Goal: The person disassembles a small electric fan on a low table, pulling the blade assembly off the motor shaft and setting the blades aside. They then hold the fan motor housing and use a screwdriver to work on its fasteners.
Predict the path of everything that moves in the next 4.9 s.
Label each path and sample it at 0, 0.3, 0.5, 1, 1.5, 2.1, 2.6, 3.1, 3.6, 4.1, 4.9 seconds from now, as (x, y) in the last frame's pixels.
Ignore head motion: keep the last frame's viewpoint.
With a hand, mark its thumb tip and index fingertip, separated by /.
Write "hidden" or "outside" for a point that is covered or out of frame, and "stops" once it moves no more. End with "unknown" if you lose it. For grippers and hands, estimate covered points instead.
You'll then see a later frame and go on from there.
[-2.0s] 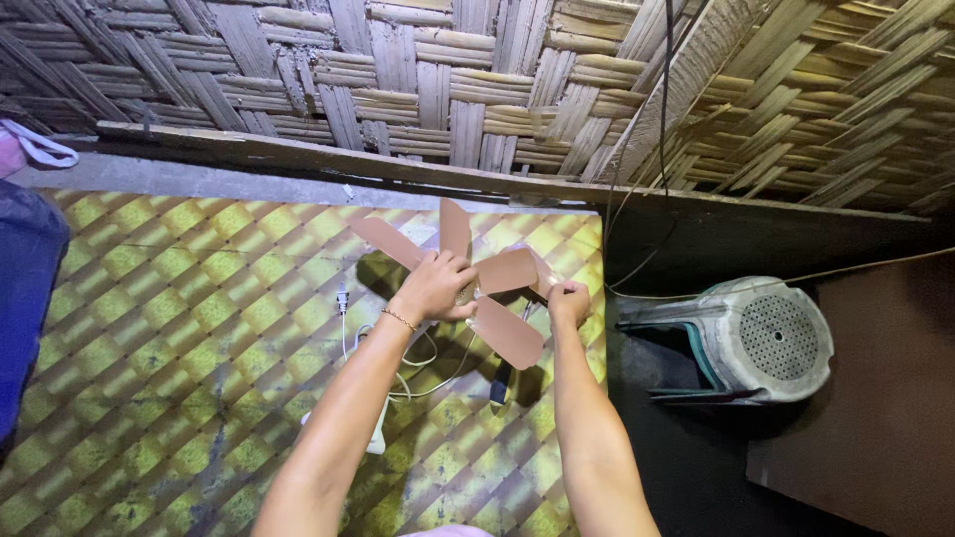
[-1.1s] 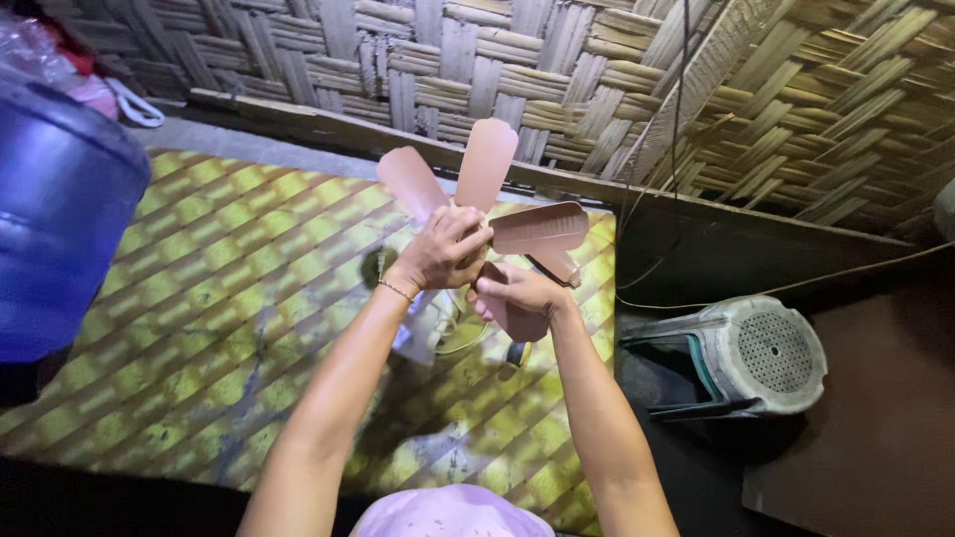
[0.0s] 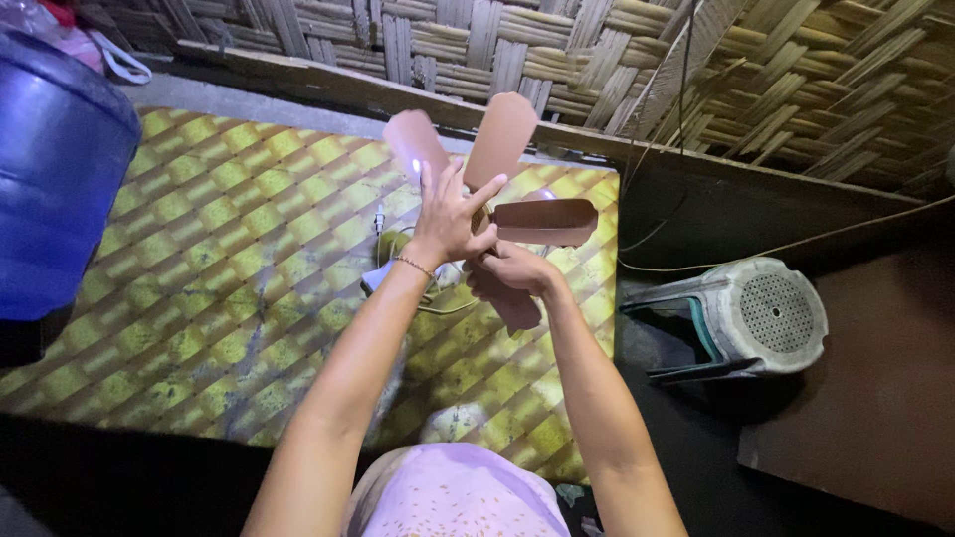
small electric fan with white base: (460, 231) (453, 233) (455, 226) (447, 228) (446, 228) (445, 227) (446, 226) (446, 225) (444, 224) (442, 223) (461, 213)
brown plastic fan blade: (546, 222) (538, 214) (538, 200) (531, 208) (531, 213) (529, 212) (527, 200) (525, 197) (522, 191) (521, 188) (556, 224)
brown plastic fan blade: (500, 140) (486, 135) (481, 130) (483, 135) (486, 137) (484, 137) (476, 132) (471, 130) (468, 130) (466, 132) (535, 148)
brown plastic fan blade: (416, 146) (403, 148) (399, 150) (402, 152) (405, 149) (402, 152) (397, 154) (394, 154) (392, 156) (392, 162) (461, 137)
left hand: (495, 231)/(504, 177) (485, 224)/(489, 165) (488, 217)/(486, 159) (477, 221)/(487, 167) (475, 221)/(491, 169) (474, 222)/(489, 171) (475, 217)/(483, 163) (473, 216)/(479, 163) (471, 211)/(478, 160) (469, 212)/(475, 162) (470, 168)/(463, 185)
right hand: (476, 255)/(471, 264) (467, 250)/(467, 271) (474, 246)/(473, 267) (466, 252)/(462, 273) (466, 257)/(463, 276) (462, 254)/(461, 274) (461, 247)/(460, 269) (467, 250)/(461, 268) (462, 244)/(465, 268) (468, 245)/(473, 271) (477, 235)/(463, 251)

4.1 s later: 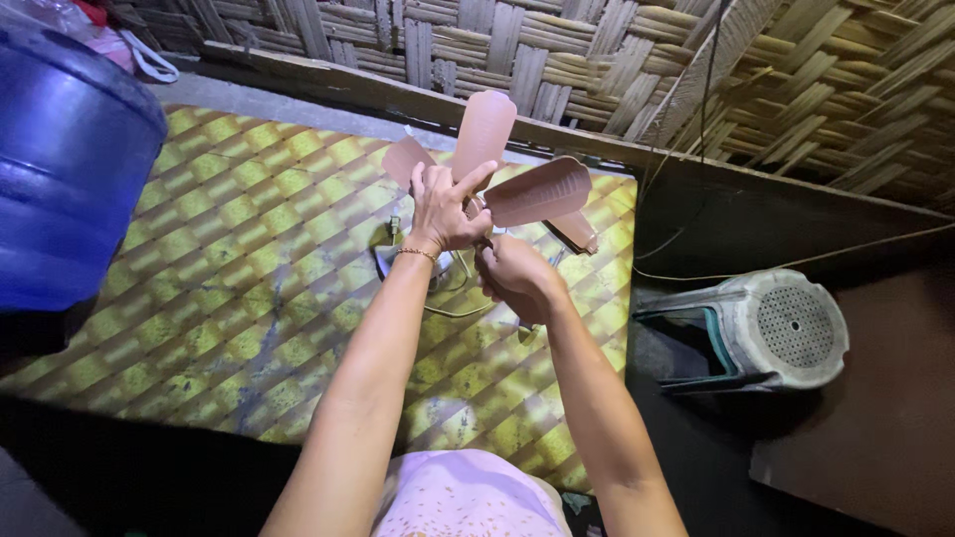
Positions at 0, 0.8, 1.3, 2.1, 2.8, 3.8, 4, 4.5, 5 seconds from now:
small electric fan with white base: (457, 225) (476, 215) (479, 226) (421, 218) (451, 241) (456, 277) (454, 274) (459, 269) (484, 224)
brown plastic fan blade: (516, 289) (506, 288) (517, 296) (520, 299) (546, 278) (557, 240) (556, 237) (565, 234) (565, 234)
brown plastic fan blade: (537, 192) (571, 230) (568, 234) (511, 206) (509, 255) (516, 299) (515, 295) (518, 310) (515, 272)
brown plastic fan blade: (483, 136) (552, 152) (542, 166) (479, 140) (506, 194) (510, 240) (507, 237) (526, 244) (554, 200)
brown plastic fan blade: (409, 164) (478, 140) (469, 155) (400, 134) (452, 159) (469, 205) (466, 203) (480, 199) (511, 125)
left hand: (484, 215)/(492, 165) (486, 172)/(479, 188) (521, 190)/(505, 188) (461, 161)/(438, 161) (494, 210)/(462, 199) (497, 252)/(468, 240) (495, 248)/(464, 237) (497, 242)/(480, 242) (521, 202)/(482, 170)
right hand: (482, 248)/(486, 274) (491, 238)/(477, 254) (503, 247)/(491, 261) (511, 249)/(495, 263) (545, 242)/(538, 242) (577, 255)/(591, 257) (583, 246)/(591, 246) (497, 269)/(487, 286) (486, 235)/(475, 247)

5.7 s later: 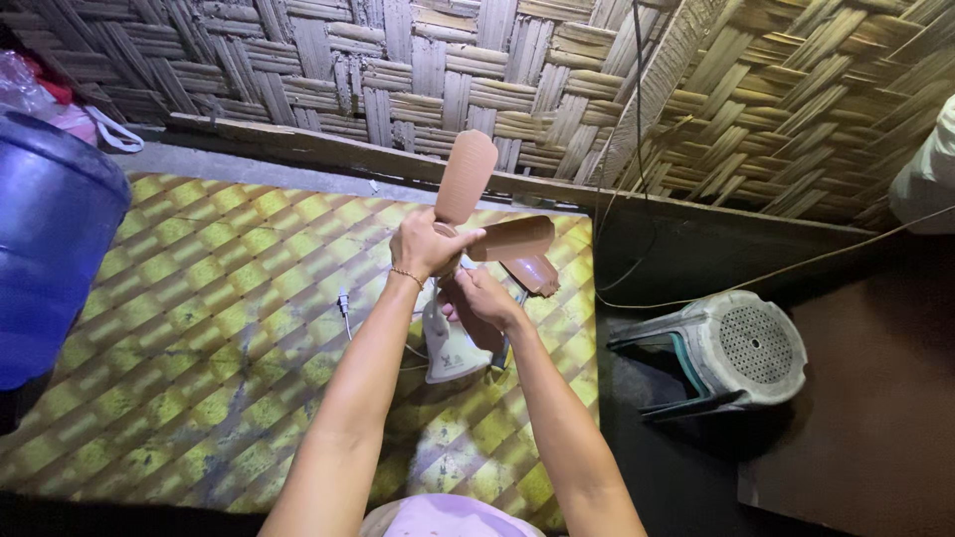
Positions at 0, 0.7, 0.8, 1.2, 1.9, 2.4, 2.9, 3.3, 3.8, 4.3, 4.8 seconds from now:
brown plastic fan blade: (477, 316) (481, 314) (482, 314) (493, 316) (487, 322) (485, 326) (488, 325) (492, 324) (487, 333) (488, 345) (487, 348)
brown plastic fan blade: (510, 239) (512, 231) (512, 233) (518, 239) (519, 239) (520, 240) (520, 237) (525, 251) (525, 261) (524, 283) (529, 282)
brown plastic fan blade: (466, 178) (459, 176) (458, 176) (467, 181) (470, 181) (474, 184) (473, 183) (483, 192) (487, 200) (491, 226) (494, 223)
left hand: (481, 237)/(449, 226) (479, 233)/(447, 226) (478, 233)/(447, 223) (484, 239)/(454, 231) (486, 239)/(457, 232) (490, 237)/(457, 231) (491, 236)/(460, 229) (493, 246)/(470, 238) (491, 255)/(465, 244) (496, 272)/(466, 267) (497, 271)/(470, 261)
right hand: (457, 268)/(443, 288) (458, 265)/(446, 288) (456, 266)/(444, 290) (457, 271)/(453, 296) (460, 272)/(455, 294) (467, 269)/(454, 294) (469, 267)/(458, 293) (468, 272)/(460, 305) (466, 280)/(453, 305) (469, 294)/(456, 321) (469, 292)/(457, 319)

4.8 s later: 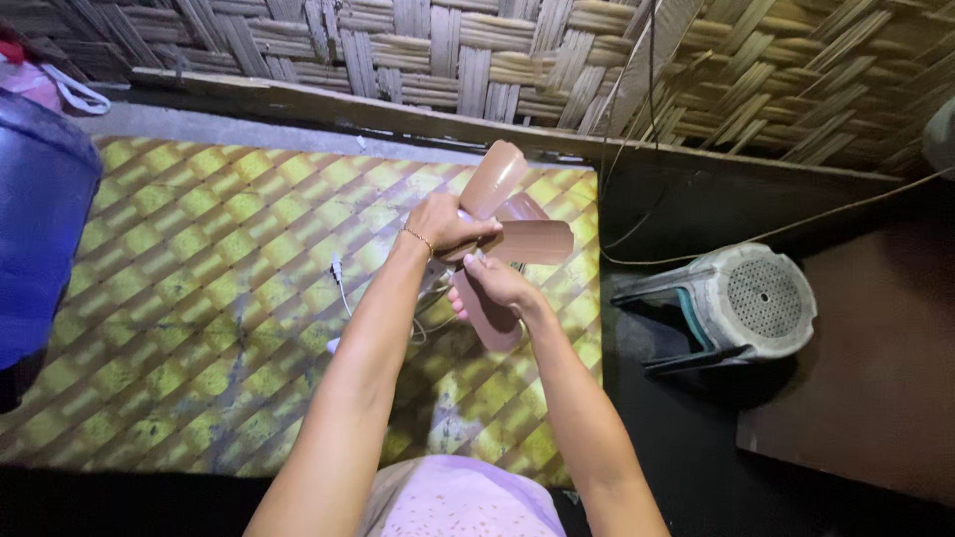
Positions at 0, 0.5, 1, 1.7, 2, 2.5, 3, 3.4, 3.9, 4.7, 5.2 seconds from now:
small electric fan with white base: (440, 254) (447, 262) (452, 262) (453, 259) (449, 260) (450, 264) (378, 245) (394, 253) (416, 260) (438, 271) (427, 263)
brown plastic fan blade: (488, 310) (491, 317) (492, 320) (498, 320) (492, 322) (505, 319) (536, 339) (531, 274) (542, 245) (531, 243) (530, 231)
brown plastic fan blade: (530, 242) (538, 252) (541, 252) (542, 251) (538, 252) (542, 250) (448, 223) (460, 248) (489, 259) (503, 292) (488, 291)
brown plastic fan blade: (492, 180) (509, 181) (512, 183) (511, 186) (509, 186) (506, 188) (424, 151) (453, 174) (476, 194) (495, 237) (493, 230)
left hand: (496, 232)/(468, 222) (511, 232)/(472, 225) (517, 235)/(478, 225) (518, 233)/(478, 226) (515, 235)/(476, 227) (512, 235)/(474, 230) (426, 206)/(387, 187) (446, 228)/(409, 201) (474, 237)/(435, 212) (487, 247)/(464, 240) (465, 215)/(445, 218)
right hand: (468, 254)/(456, 281) (484, 254)/(461, 276) (487, 257)/(466, 278) (492, 257)/(469, 283) (488, 259)/(466, 284) (486, 264)/(472, 294) (531, 289)/(513, 313) (535, 226)/(523, 233) (575, 221)/(592, 218) (550, 251)/(564, 251) (471, 282)/(481, 279)

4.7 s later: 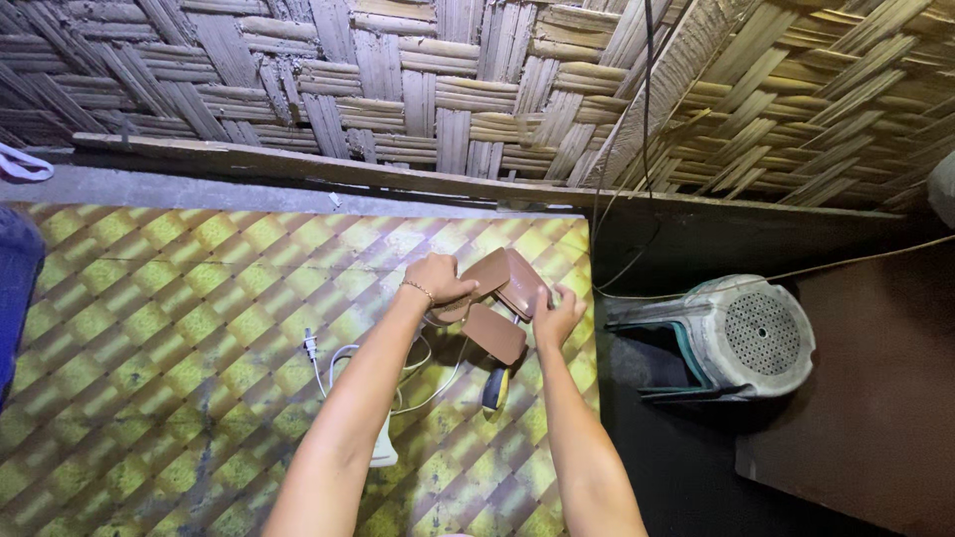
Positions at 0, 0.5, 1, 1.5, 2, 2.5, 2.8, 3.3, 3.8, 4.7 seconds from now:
small electric fan with white base: (425, 313) (413, 309) (401, 317) (399, 317) (401, 318) (402, 320) (400, 320) stops
brown plastic fan blade: (494, 333) (477, 338) (453, 356) (455, 360) (452, 361) (455, 364) (452, 362) (455, 365) (454, 369) (448, 376)
brown plastic fan blade: (483, 274) (481, 272) (493, 305) (492, 309) (492, 305) (497, 315) (496, 307) (499, 315) stops
left hand: (476, 286)/(451, 277) (451, 258)/(430, 260) (464, 282)/(413, 246) (466, 299)/(430, 253) (459, 289)/(443, 259) (461, 298)/(452, 269) (461, 291)/(447, 261) (463, 297)/(451, 267) stops
right hand: (541, 286)/(555, 285) (460, 329)/(470, 323) (443, 330)/(439, 326) (448, 305)/(424, 326) (449, 310)/(434, 317) (450, 314)/(432, 323) (449, 311)/(431, 322) (450, 316)/(430, 325) (452, 317)/(428, 330) (451, 323)/(430, 335)

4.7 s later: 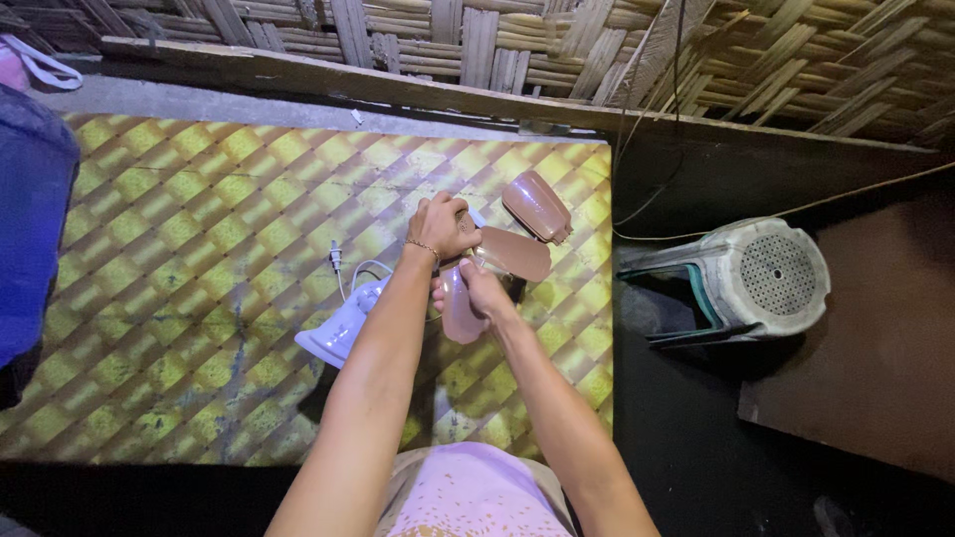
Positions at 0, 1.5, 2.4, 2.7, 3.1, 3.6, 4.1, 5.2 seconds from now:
small electric fan with white base: (415, 258) (420, 272) (412, 272) (406, 279) (416, 273) (412, 270) stops
brown plastic fan blade: (463, 306) (535, 207) stops
brown plastic fan blade: (515, 254) (488, 273) (487, 276) (491, 293) (488, 294) (478, 289) (468, 291) (470, 290)
left hand: (481, 236)/(469, 205) (461, 248)/(455, 221) (459, 248)/(456, 218) (457, 250)/(459, 221) (464, 233)/(453, 214) (461, 225)/(432, 199) (461, 220)/(446, 198) (460, 215)/(440, 196)
right hand: (466, 259)/(445, 270) (568, 210)/(575, 204) (490, 218)/(480, 234) (464, 261)/(450, 270) (465, 254)/(452, 269) (456, 246)/(443, 254) (445, 249)/(431, 257) (448, 250)/(436, 259)

